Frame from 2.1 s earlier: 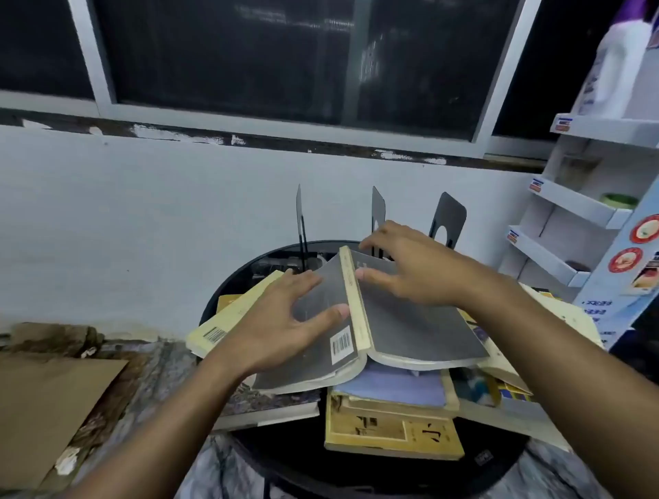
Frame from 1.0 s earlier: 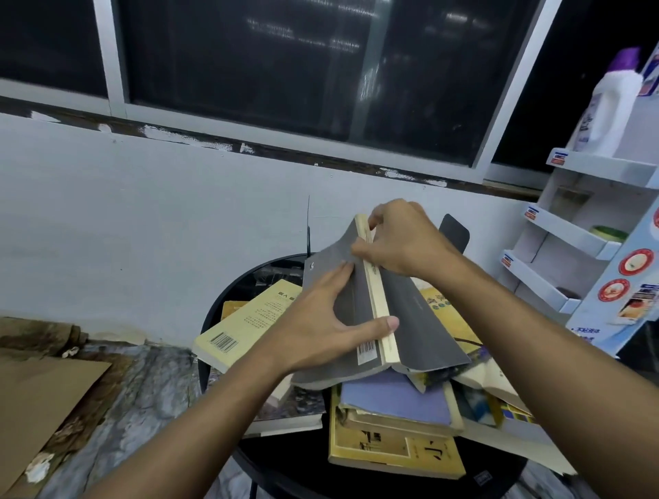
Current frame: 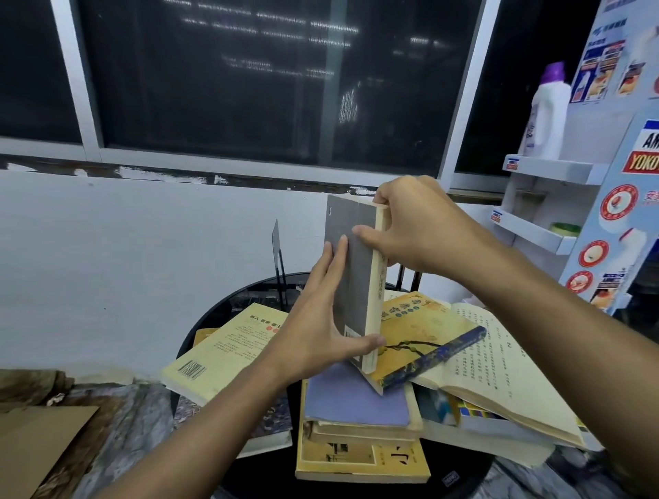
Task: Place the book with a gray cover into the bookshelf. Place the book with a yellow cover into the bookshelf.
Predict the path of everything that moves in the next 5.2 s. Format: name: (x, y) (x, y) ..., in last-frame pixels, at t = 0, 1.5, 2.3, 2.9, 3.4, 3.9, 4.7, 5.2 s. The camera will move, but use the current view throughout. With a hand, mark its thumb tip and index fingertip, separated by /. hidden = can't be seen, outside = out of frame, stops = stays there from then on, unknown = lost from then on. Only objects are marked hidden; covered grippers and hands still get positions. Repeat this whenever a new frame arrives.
gray-covered book: (356, 280) (293, 255) (289, 264) (289, 265) (297, 252) stops
yellow book with dark blue spine: (420, 335) (420, 335) (420, 335) (420, 335) (420, 335) (420, 335) (403, 341) (398, 340)
left hand: (391, 338)/(343, 232) (277, 258)/(278, 223) (286, 271)/(280, 223) (288, 268)/(287, 226) (297, 274)/(286, 260) (389, 300)/(379, 273) (404, 319)/(384, 310) (380, 323)/(370, 319)
right hand: (349, 224)/(377, 226) (302, 225)/(304, 231) (280, 244)/(279, 220) (283, 259)/(277, 222) (305, 261)/(311, 238) (423, 312)/(428, 297) (452, 329)/(482, 353) (426, 315)/(434, 321)

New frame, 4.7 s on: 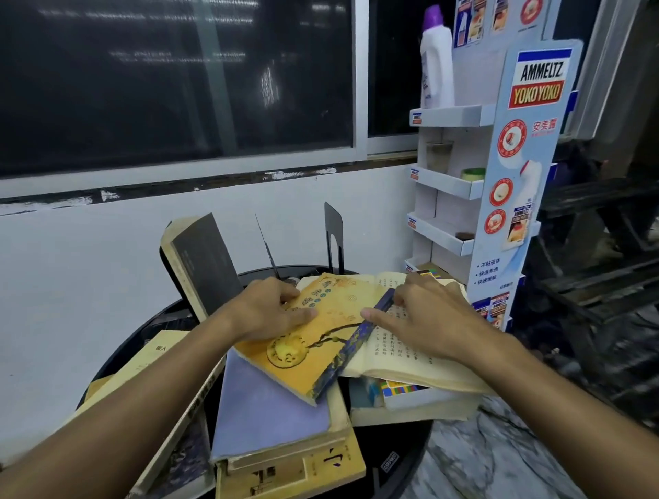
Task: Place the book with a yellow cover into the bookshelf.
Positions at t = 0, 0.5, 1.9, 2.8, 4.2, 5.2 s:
gray-covered book: (202, 268) (202, 268) (202, 268) (206, 282) (189, 278) (187, 282)
yellow book with dark blue spine: (317, 333) (319, 333) (301, 300) (262, 260) (203, 263) (202, 278)
left hand: (318, 308)/(302, 302) (292, 320)/(286, 317) (268, 271)/(265, 246) (205, 250)/(200, 214) (183, 264)/(180, 237) (185, 268)/(177, 228)
right hand: (363, 309)/(398, 324) (340, 298)/(354, 299) (332, 267)/(348, 243) (246, 208)/(272, 188) (192, 243)/(204, 235) (190, 266)/(178, 230)

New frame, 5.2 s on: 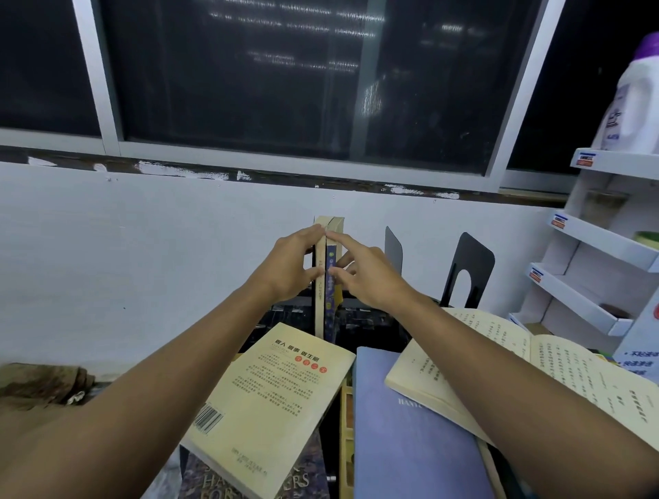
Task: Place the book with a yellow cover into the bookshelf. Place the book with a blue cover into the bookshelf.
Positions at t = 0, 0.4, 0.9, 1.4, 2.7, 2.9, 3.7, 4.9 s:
yellow book with dark blue spine: (333, 283) (331, 281) (351, 275) stops
blue-covered book: (530, 365) (530, 365) (530, 365) (545, 408) outside outside (644, 445) outside
left hand: (324, 269)/(324, 226) (335, 259)/(327, 225) (440, 303)/(431, 276) (481, 352)/(461, 324) (638, 284)/(610, 274) outside (565, 383)/(536, 362) (578, 318)/(576, 251)
right hand: (329, 269)/(325, 229) (337, 282)/(341, 227) (456, 317)/(451, 277) (565, 398)/(541, 351) outside/(629, 331) outside outside outside

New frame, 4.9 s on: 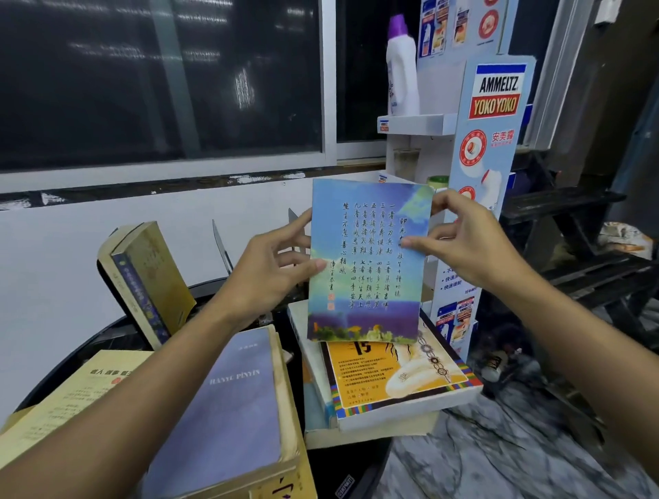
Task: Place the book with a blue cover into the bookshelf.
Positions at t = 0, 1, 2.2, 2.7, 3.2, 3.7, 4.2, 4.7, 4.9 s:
gray-covered book: (124, 285) (124, 285) (124, 285) (124, 285) (132, 314) stops
yellow book with dark blue spine: (152, 280) (152, 280) (152, 280) (152, 280) (141, 287) (137, 291) (134, 294) stops
blue-covered book: (368, 260) (351, 267) (349, 267) (227, 272) (167, 270) (168, 278) (166, 279) stops
left hand: (324, 261)/(315, 207) (345, 305)/(338, 256) (328, 303)/(308, 257) (153, 284)/(131, 227) (145, 279)/(126, 237) (138, 280)/(128, 236) stops
right hand: (404, 242)/(421, 217) (311, 257)/(356, 208) (361, 219)/(379, 206) (225, 210)/(246, 203) (155, 205)/(175, 215) (148, 227)/(165, 219) (147, 260)/(159, 245) (144, 273)/(131, 235) (144, 273)/(128, 237)

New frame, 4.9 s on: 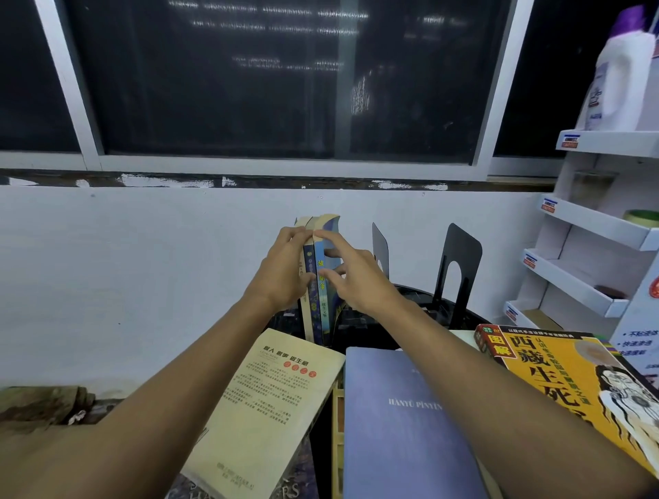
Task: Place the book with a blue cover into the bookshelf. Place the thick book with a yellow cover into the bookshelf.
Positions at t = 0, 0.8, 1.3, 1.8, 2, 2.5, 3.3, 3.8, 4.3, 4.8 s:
gray-covered book: (306, 300) (303, 277) stops
blue-covered book: (327, 276) (350, 273) stops
thick yellow book with seated figure: (571, 386) (571, 386) (571, 386) (609, 433) (612, 432) (583, 414) (601, 404) (632, 343) (624, 329) (632, 328)
left hand: (314, 273)/(313, 229) (351, 272)/(351, 234) (476, 338)/(456, 306) (530, 370)/(491, 350) (544, 375)/(510, 355) (535, 354)/(514, 346) (527, 335)/(525, 315) (543, 291)/(519, 222) (549, 291)/(525, 208) (538, 331)/(533, 270)
right hand: (322, 267)/(316, 229) (383, 284)/(378, 250) (536, 328)/(531, 296) (612, 374)/(600, 347) (616, 371)/(591, 353) (600, 361)/(591, 354) (635, 353)/(622, 339) outside outside (632, 306)/outside

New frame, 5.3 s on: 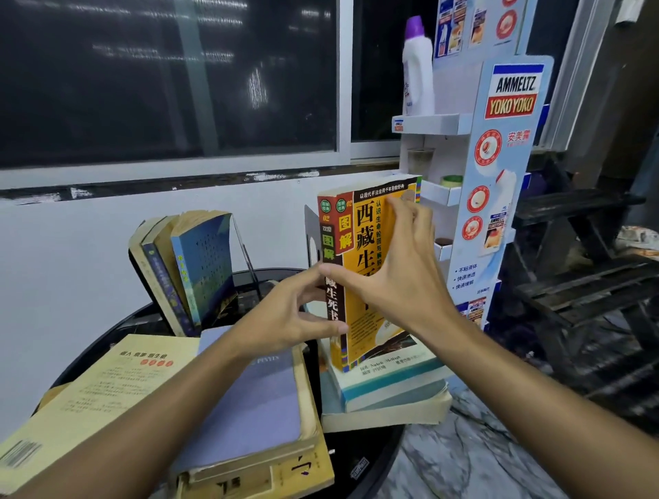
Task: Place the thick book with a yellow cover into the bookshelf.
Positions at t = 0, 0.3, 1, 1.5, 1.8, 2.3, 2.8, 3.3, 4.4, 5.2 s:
gray-covered book: (152, 278) (152, 278) (152, 278) (152, 278) (152, 278) (152, 278) (158, 309) (155, 299) (154, 300) (157, 305)
yellow book with dark blue spine: (167, 275) (167, 275) (167, 275) (167, 275) (167, 275) (167, 275) (165, 304) (160, 284) stops
blue-covered book: (204, 268) (204, 268) (204, 268) (204, 268) (204, 268) (204, 268) (176, 266) (168, 270) (167, 275) (169, 279)
thick yellow book with seated figure: (369, 270) (383, 280) (437, 281) (406, 272) (342, 265) (238, 245) (180, 231) (171, 235) (171, 270) (172, 271)
left hand: (345, 324)/(350, 271) (375, 345)/(366, 257) (443, 358)/(419, 248) (382, 325)/(370, 238) (272, 279)/(259, 218) (192, 261)/(187, 220) (173, 269)/(160, 229) (174, 268)/(167, 243) (176, 263)/(171, 232) (171, 265)/(163, 226)
right hand: (324, 264)/(388, 194) (365, 273)/(400, 197) (425, 239)/(452, 228) (407, 223)/(424, 218) (345, 211)/(359, 193) (246, 188)/(264, 173) (187, 180)/(205, 170) (172, 204)/(191, 196) (180, 253)/(175, 207) (180, 261)/(174, 209)

